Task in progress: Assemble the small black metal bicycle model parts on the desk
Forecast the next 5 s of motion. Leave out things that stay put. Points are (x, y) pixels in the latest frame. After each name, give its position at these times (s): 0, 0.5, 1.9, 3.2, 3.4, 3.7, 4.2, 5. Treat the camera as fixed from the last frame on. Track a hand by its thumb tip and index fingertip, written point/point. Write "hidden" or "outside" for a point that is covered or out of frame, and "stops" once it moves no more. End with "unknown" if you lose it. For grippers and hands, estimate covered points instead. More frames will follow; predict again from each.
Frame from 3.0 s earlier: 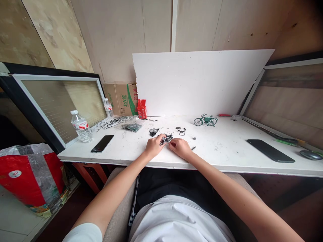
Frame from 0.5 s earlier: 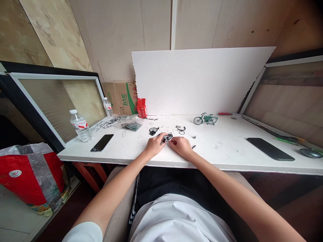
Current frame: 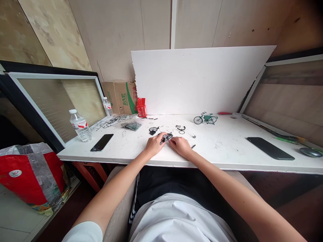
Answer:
left hand: (164, 142)/(167, 135) (165, 142)/(167, 135) (165, 141)/(167, 128) (165, 141)/(165, 129) (164, 140)/(165, 129) (163, 140)/(165, 129) (162, 140)/(166, 136) (166, 137)/(162, 139)
right hand: (170, 141)/(172, 146) (169, 143)/(172, 146) (172, 138)/(173, 142) (171, 139)/(171, 139) (173, 140)/(173, 135) (176, 138)/(173, 136) (174, 136)/(171, 136) (171, 138)/(171, 139)

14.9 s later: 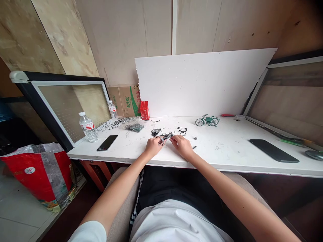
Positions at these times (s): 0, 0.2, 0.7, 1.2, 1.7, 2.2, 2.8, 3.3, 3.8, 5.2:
right hand: (172, 139)/(172, 141) (172, 140)/(172, 142) (170, 141)/(171, 143) (172, 141)/(171, 141) (171, 140)/(173, 142) (171, 140)/(173, 145) (172, 141)/(173, 143) (171, 141)/(173, 146) (170, 143)/(172, 144) (171, 143)/(174, 148)

